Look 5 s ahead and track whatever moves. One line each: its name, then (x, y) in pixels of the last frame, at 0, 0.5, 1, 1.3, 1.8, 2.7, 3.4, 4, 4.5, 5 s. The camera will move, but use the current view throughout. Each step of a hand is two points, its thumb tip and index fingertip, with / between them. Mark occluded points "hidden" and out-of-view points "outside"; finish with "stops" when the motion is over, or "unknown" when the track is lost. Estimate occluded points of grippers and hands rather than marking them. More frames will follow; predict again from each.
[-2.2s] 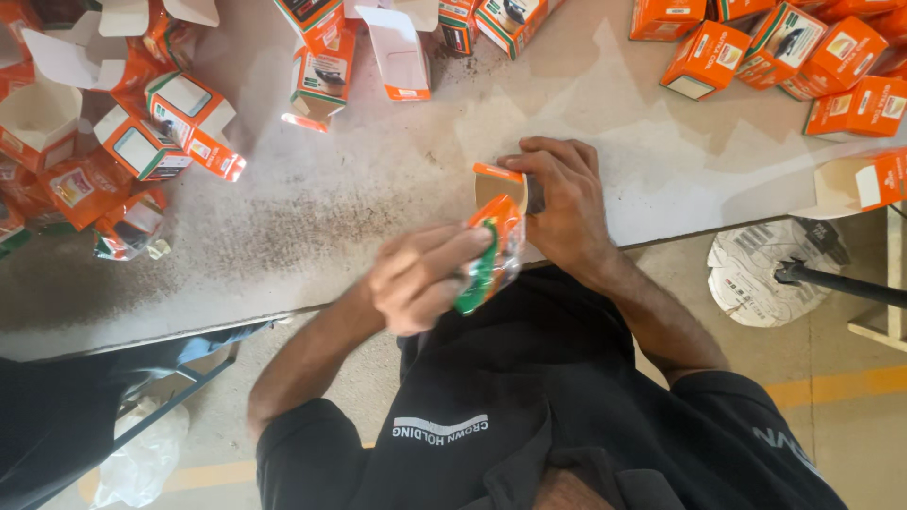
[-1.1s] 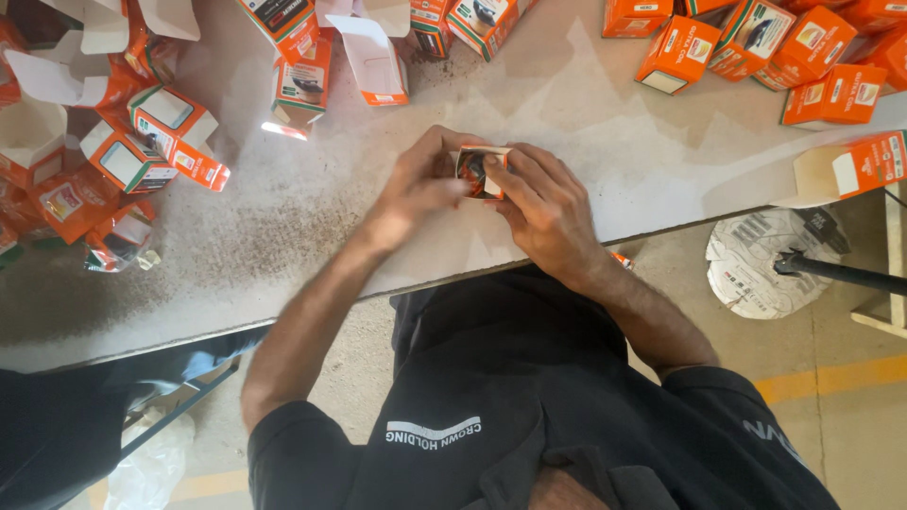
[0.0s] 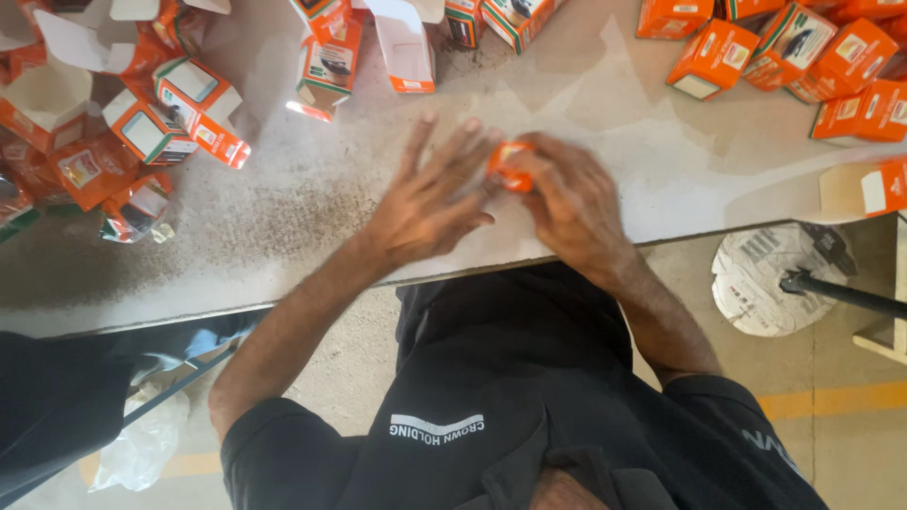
orange carton: (513, 166) (673, 54) stops
orange carton: (407, 54) (407, 54) (506, 150) (500, 153) (500, 161) (506, 172) (502, 172) (495, 169) (486, 164) (494, 171)
orange and green plastic packet: hidden hidden hidden hidden hidden (295, 95) (499, 186) (495, 169) hidden hidden
left hand: (485, 208)/(477, 177) (229, 81)/(166, 50) (435, 163)/(456, 127) (212, 55)/(191, 14) (273, 27)/outside (315, 123)/(293, 129) (478, 227)/(498, 167) (488, 172)/(491, 164) (490, 154)/(489, 144) (499, 160)/(495, 152)
right hand: (529, 184)/(525, 149) (525, 166)/(578, 102) (501, 184)/(513, 116) (496, 185)/(509, 123) (497, 190)/(507, 130) (497, 206)/(517, 152) (501, 207)/(508, 147) (497, 207)/(503, 142) (498, 200)/(505, 156) (497, 196)/(504, 163)

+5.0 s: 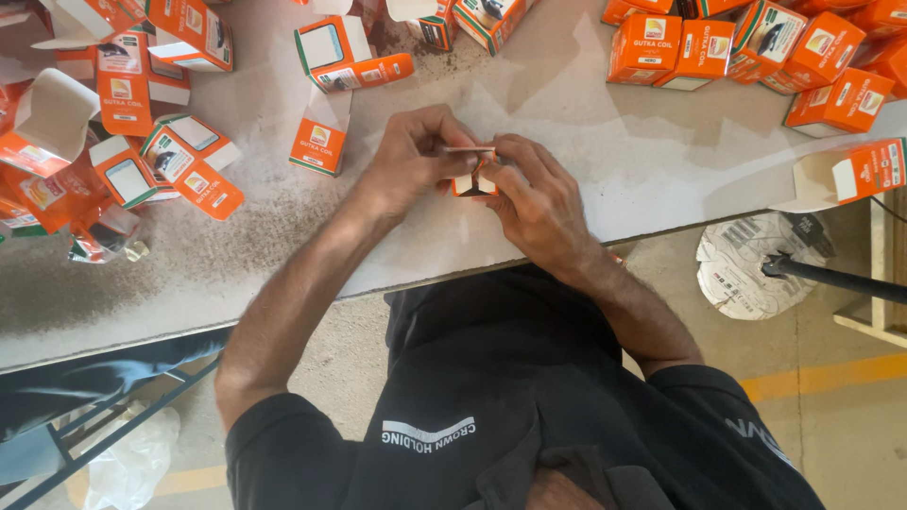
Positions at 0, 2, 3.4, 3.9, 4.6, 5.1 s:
orange carton: (473, 173) (576, 32) stops
orange carton: (320, 143) (464, 174) (451, 166) (459, 180) (464, 181) hidden
orange carton: (335, 52) (335, 52) (335, 52) (335, 52) (335, 52) (477, 150)
left hand: (479, 161)/(474, 152) (280, 8)/outside (450, 166)/(451, 143) (454, 187)/(458, 164) (461, 244)/(454, 199) (457, 183)/(457, 147)
right hand: (478, 197)/(483, 164) (474, 203)/(477, 146) (474, 203)/(463, 155) (471, 204)/(481, 173) (481, 205)/(480, 157) (481, 188)/(477, 128)

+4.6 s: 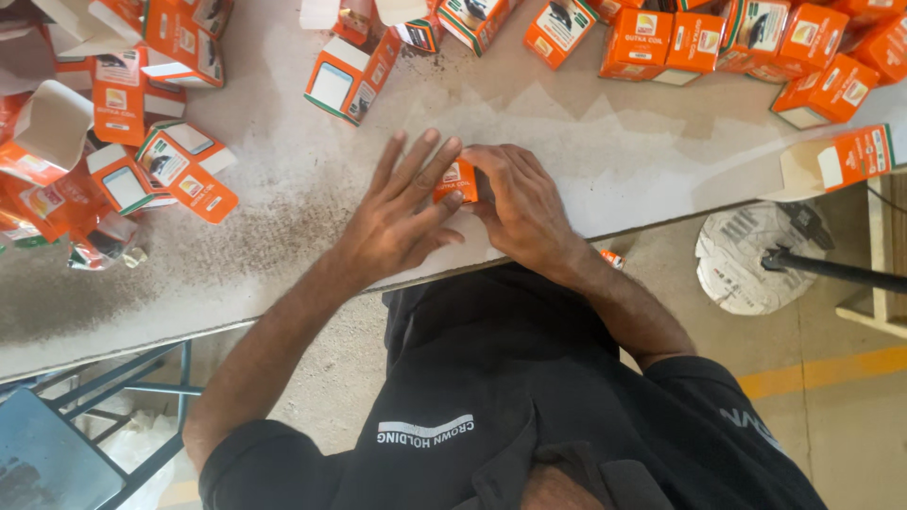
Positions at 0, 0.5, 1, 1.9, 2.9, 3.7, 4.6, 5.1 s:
orange carton: (347, 79) (469, 147) (458, 170) (457, 172) (456, 176) (461, 174) hidden hidden
left hand: (456, 244)/(448, 199) (449, 182)/(447, 147) (389, 23)/outside (459, 194)/(452, 163) (457, 167)/(456, 147) (440, 198)/(445, 170) unknown
right hand: (475, 204)/(472, 157) (473, 187)/(468, 128) (471, 203)/(471, 143) (470, 208)/(475, 149) (473, 197)/(471, 174) (488, 184)/(492, 141) (469, 199)/(463, 138) (480, 199)/(465, 142)

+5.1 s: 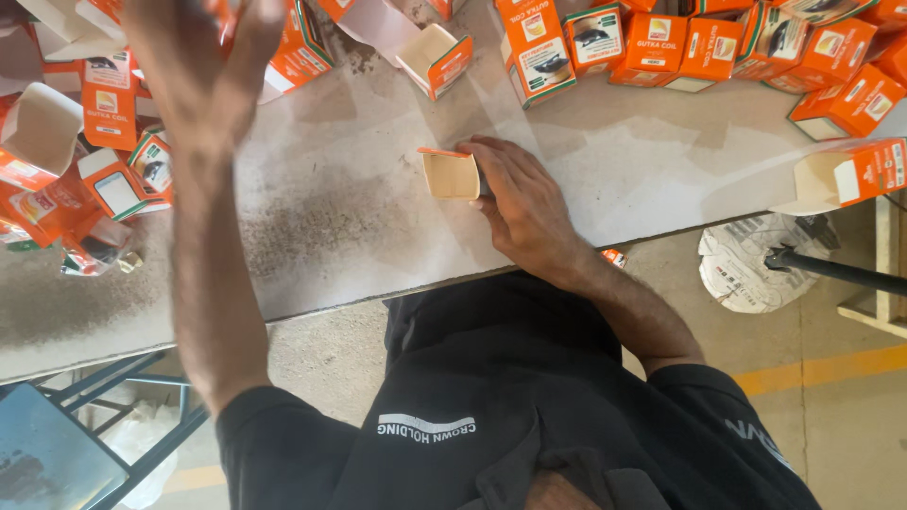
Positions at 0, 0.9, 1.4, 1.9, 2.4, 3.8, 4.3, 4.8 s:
orange carton: (437, 61) (437, 61) (437, 61) (437, 61) (437, 61) (458, 169) (462, 166) (471, 169)
right hand: (483, 202)/(468, 145) (477, 200)/(472, 139) (479, 199)/(459, 154) (485, 193)/(469, 170) (481, 192)/(482, 167) (472, 195)/(468, 127) (474, 192)/(472, 129) (478, 195)/(479, 135)

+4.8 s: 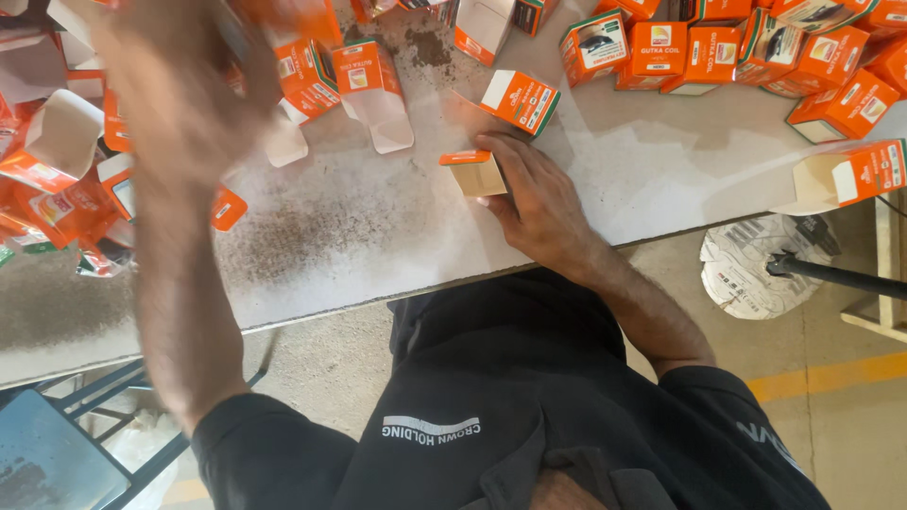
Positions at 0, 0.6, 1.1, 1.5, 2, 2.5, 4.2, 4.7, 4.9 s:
orange carton: (522, 102) (522, 102) (522, 102) (522, 102) (522, 102) (522, 102) (537, 157) (470, 185) (475, 184)
orange and green plastic packet: (291, 20) (419, 197) (481, 179) (480, 177) hidden hidden hidden hidden hidden
orange and green plastic packet: hidden hidden hidden hidden hidden hidden hidden (430, 237) (473, 202)
left hand: (281, 99)/(295, 69) (407, 234)/(414, 202) (480, 200)/(473, 181) (474, 157)/(465, 148) (468, 177)/(470, 150) (471, 201)/(466, 188) unknown
right hand: (482, 200)/(484, 141) (477, 213)/(491, 155) (482, 216)/(484, 156) (477, 206)/(496, 153) (484, 202)/(488, 171) (480, 201)/(504, 172) (516, 210)/(522, 111) (481, 226)/(497, 147) (489, 223)/(493, 174)

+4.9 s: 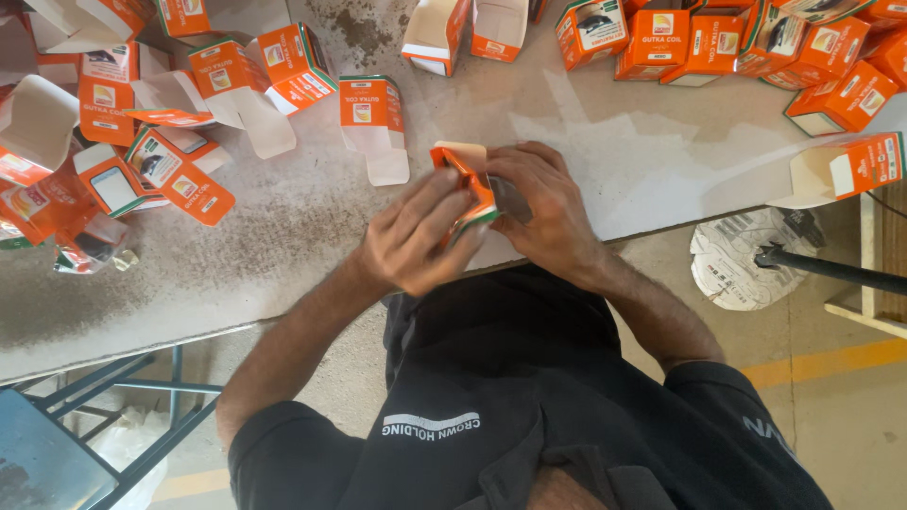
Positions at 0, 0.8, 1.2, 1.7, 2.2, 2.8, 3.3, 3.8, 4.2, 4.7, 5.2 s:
orange carton: (370, 105) (370, 105) (370, 105) (370, 105) (370, 105) (372, 85) (481, 164) (462, 183) (464, 165) (456, 169) (454, 172)
orange and green plastic packet: (469, 194) (452, 182) hidden hidden hidden hidden hidden hidden hidden hidden hidden
orange and green plastic packet: hidden hidden hidden hidden hidden hidden hidden (362, 8) (468, 191) (463, 178) (444, 167)
left hand: (476, 230)/(473, 230) (452, 193)/(435, 155) (461, 168)/(457, 156) (465, 174)/(465, 159) (475, 216)/(459, 206) (367, 117)/(394, 71) unknown
right hand: (484, 216)/(489, 165) (472, 219)/(484, 162) (480, 214)/(477, 174) (473, 214)/(473, 183) (479, 209)/(503, 180) (549, 124)/(618, 57) (478, 198)/(485, 134) (469, 213)/(469, 154) (478, 211)/(474, 149) (466, 211)/(468, 150) (469, 207)/(466, 163)

